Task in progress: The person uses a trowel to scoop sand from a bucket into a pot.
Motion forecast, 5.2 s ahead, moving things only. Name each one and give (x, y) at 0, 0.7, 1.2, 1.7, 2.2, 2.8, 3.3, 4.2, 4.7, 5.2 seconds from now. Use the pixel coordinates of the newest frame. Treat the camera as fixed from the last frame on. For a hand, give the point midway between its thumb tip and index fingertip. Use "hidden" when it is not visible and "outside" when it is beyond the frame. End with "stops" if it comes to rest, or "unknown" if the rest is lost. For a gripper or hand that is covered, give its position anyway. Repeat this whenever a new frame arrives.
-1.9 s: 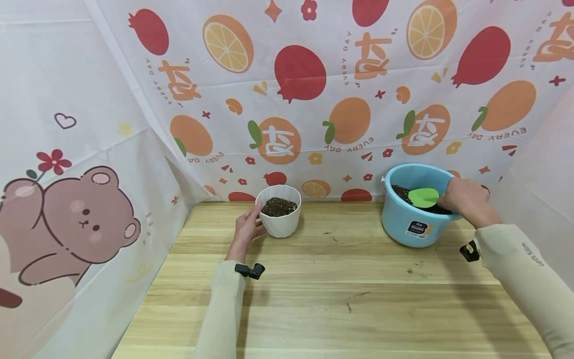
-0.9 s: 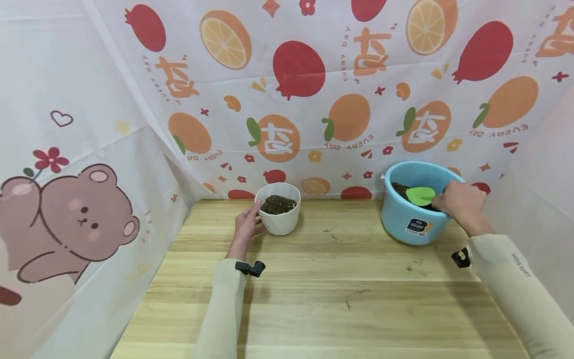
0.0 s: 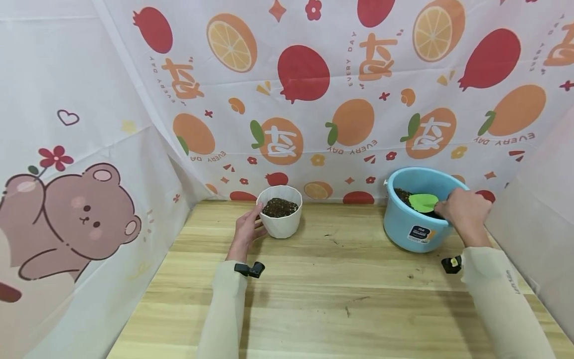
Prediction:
right hand: (433, 210) (434, 207) (433, 207) (431, 204) (428, 205) (425, 204) (423, 204) (423, 205) (426, 204) (429, 205)

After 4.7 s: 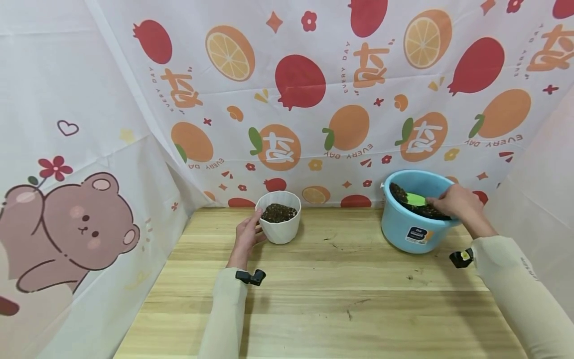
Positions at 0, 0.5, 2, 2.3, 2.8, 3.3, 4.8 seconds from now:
green trowel with wooden handle: (422, 200) (425, 200) (427, 191) (427, 188) (421, 186) (410, 185) (371, 181)
right hand: (422, 204) (425, 206) (428, 198) (427, 198) (421, 197) (409, 194) (370, 185)

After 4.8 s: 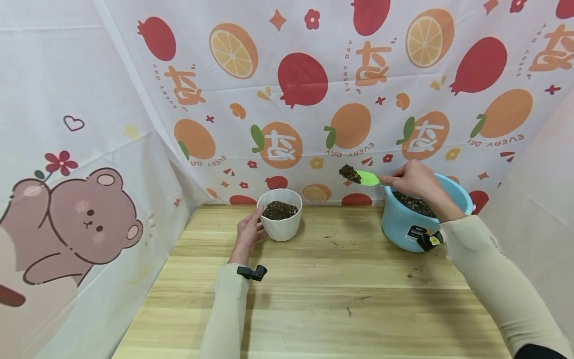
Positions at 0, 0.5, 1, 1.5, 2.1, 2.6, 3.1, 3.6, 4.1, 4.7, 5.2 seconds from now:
green trowel with wooden handle: (372, 179) (356, 181) (341, 185) (326, 190) (310, 196) (302, 201) (296, 204) (293, 205) stops
right hand: (371, 184) (353, 186) (338, 190) (323, 194) (307, 200) (296, 202) (295, 208) (292, 208) (290, 202) stops

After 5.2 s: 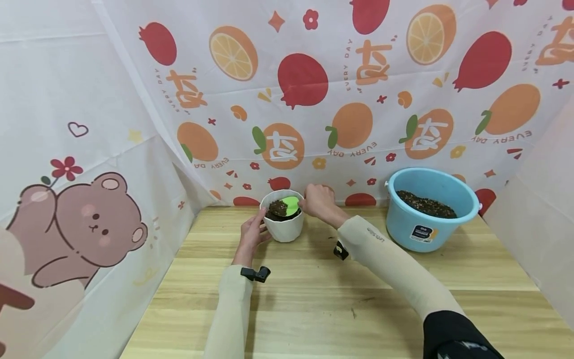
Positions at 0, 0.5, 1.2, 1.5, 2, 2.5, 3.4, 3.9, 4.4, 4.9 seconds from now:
green trowel with wooden handle: (292, 204) (292, 204) (293, 203) (292, 201) (293, 198) (295, 197) (295, 196) (308, 188) (329, 183) (362, 180)
right hand: (290, 205) (290, 203) (291, 201) (291, 200) (296, 193) (292, 194) (296, 200) (307, 192) (331, 187) (365, 184)

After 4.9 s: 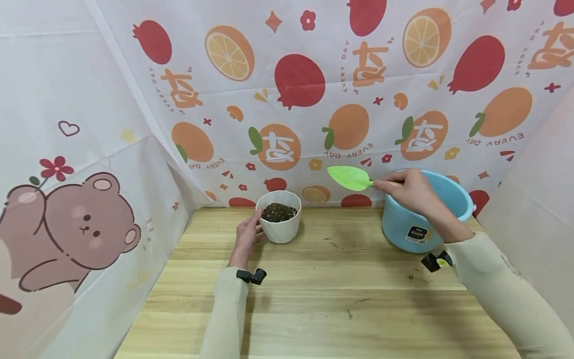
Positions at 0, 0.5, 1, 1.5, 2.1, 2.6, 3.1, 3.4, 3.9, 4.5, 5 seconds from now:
green trowel with wooden handle: (359, 181) (392, 178) (412, 180) (425, 185) (432, 190) (438, 194) (443, 197) (446, 201) (448, 197) (445, 200) (441, 202)
right hand: (362, 185) (396, 185) (417, 188) (429, 194) (436, 200) (444, 203) (449, 206) (453, 204) (453, 196) (449, 196) (444, 200)

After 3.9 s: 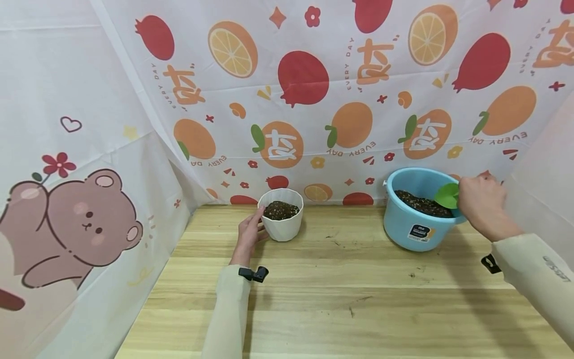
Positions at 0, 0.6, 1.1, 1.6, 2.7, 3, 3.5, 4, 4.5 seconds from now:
green trowel with wooden handle: (451, 196) (448, 199) (444, 201) (442, 202) stops
right hand: (456, 195) (452, 195) (447, 199) (443, 202) (438, 208) stops

